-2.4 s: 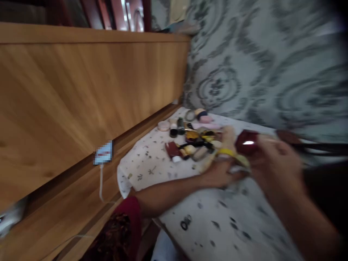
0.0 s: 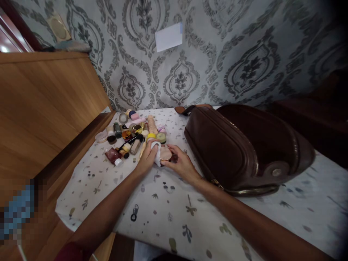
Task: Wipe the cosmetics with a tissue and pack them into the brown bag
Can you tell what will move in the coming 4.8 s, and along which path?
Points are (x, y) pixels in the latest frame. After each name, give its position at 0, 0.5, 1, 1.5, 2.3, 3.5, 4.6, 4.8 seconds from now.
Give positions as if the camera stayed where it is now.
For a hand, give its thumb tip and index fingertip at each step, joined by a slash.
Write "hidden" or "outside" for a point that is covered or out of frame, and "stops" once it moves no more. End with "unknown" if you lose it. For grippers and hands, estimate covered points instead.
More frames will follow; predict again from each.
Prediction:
red cosmetic jar with gold lid: (167, 154) (164, 159) (167, 160) (164, 163) (170, 160) (169, 159) (175, 157) (176, 157)
white tissue: (157, 153) (156, 153) (154, 158) (156, 157) (164, 157) (160, 155) (165, 152) (167, 152)
left hand: (157, 145)/(160, 142) (157, 146)/(157, 151) (161, 146)/(158, 153) (163, 148)/(158, 155) (164, 159)/(172, 155) (162, 152)/(169, 150) (168, 157)/(172, 146) (168, 163)/(175, 150)
right hand: (160, 162)/(164, 146) (161, 167)/(161, 155) (168, 170)/(168, 152) (164, 173)/(161, 151) (164, 167)/(165, 148) (166, 167)/(166, 152) (169, 161)/(168, 151) (172, 159)/(169, 152)

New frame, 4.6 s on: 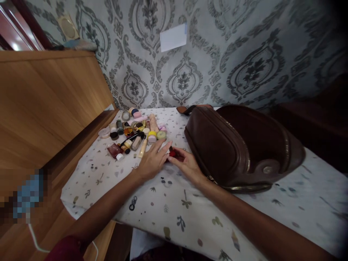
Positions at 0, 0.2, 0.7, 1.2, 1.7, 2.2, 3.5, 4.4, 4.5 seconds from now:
red cosmetic jar with gold lid: (173, 154) (174, 153) (164, 154) (163, 160) (173, 158) (164, 159) (166, 159) stops
white tissue: (165, 148) (166, 148) (155, 161) (159, 150) (166, 164) (152, 161) (153, 155) (158, 155) (159, 155)
left hand: (167, 153)/(171, 143) (167, 158)/(174, 146) (155, 145)/(162, 141) (158, 149)/(160, 148) (167, 159)/(174, 159) (160, 143)/(161, 149) (156, 152)/(158, 152) (159, 156)/(163, 151) (159, 157)/(163, 153)
right hand: (168, 156)/(168, 148) (170, 154)/(168, 149) (169, 156)/(163, 150) (164, 164)/(162, 151) (164, 162)/(164, 154) (161, 167)/(161, 150) (163, 161)/(162, 148) (169, 154)/(163, 152) (168, 154)/(163, 149)

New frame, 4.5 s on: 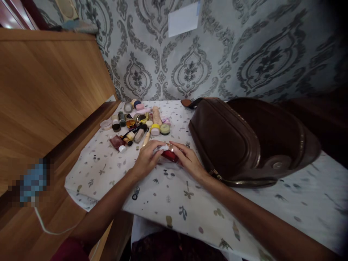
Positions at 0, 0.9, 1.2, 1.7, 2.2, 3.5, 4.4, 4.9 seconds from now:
white tissue: (164, 148) (157, 149) (158, 148) (162, 148) (166, 152) (164, 148) stops
left hand: (164, 150)/(167, 146) (160, 150)/(162, 148) (160, 149)/(162, 148) (163, 150)/(168, 148) (162, 154)/(171, 152) (161, 151)/(168, 148) stops

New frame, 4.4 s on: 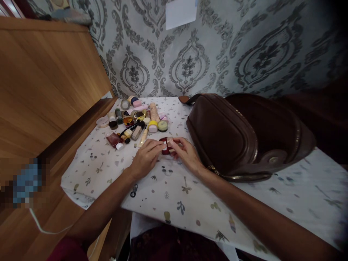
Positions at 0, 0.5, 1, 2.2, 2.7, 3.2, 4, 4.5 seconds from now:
red cosmetic jar with gold lid: (167, 146) (166, 145) (169, 145) (167, 146) (173, 142) (171, 144) (168, 149) (168, 144)
white tissue: (164, 146) (163, 146) (161, 146) (165, 146) (171, 148) (171, 152) (159, 145) (154, 151)
left hand: (161, 151)/(169, 147) (160, 149)/(168, 145) (159, 149)/(166, 144) (161, 150)/(171, 146) (167, 157)/(178, 152) (167, 157)/(177, 150) (158, 144)/(162, 140) (158, 143)/(159, 142)
right hand: (169, 141)/(169, 141) (167, 144)/(168, 138) (170, 139)/(170, 135) (169, 141)/(169, 140) (176, 134)/(174, 143) (177, 135)/(178, 148) (172, 142)/(166, 144) (174, 140)/(168, 139)

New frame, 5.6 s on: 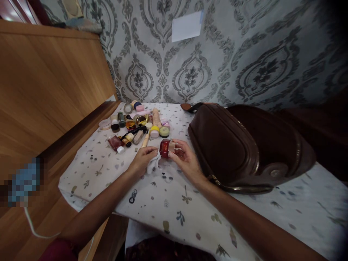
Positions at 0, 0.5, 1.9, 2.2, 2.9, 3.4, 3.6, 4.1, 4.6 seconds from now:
red cosmetic jar with gold lid: (167, 149) (171, 147) (276, 104) (242, 107) hidden hidden hidden hidden hidden
white tissue: (153, 162) (163, 156) (161, 168) stops
left hand: (162, 150)/(161, 152) (166, 156)/(169, 150) (171, 158)/(167, 153) (173, 158)/(168, 153) (171, 159)/(168, 154) (173, 159)/(168, 154) (172, 159)/(167, 154) (172, 159)/(168, 153) (174, 159)/(171, 154)
right hand: (169, 153)/(172, 142) (177, 146)/(175, 142) (297, 112)/(296, 78) (238, 111)/(237, 110) unknown

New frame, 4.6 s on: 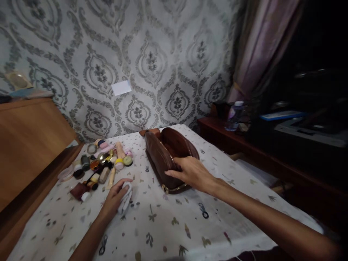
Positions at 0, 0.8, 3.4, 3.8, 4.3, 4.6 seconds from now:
white tissue: (126, 197) (125, 174) hidden hidden (112, 175) (121, 178)
round pale pink powder jar: (66, 174) (66, 174) (67, 164) (108, 176) (127, 187) (131, 187)
left hand: (131, 184)/(132, 181) (127, 174)/(130, 170) unknown
right hand: (167, 171)/(176, 171) (124, 169)/(120, 168) (59, 173)/(69, 156) (100, 184)/(111, 160) (125, 197)/(127, 172) (129, 198)/(132, 180)

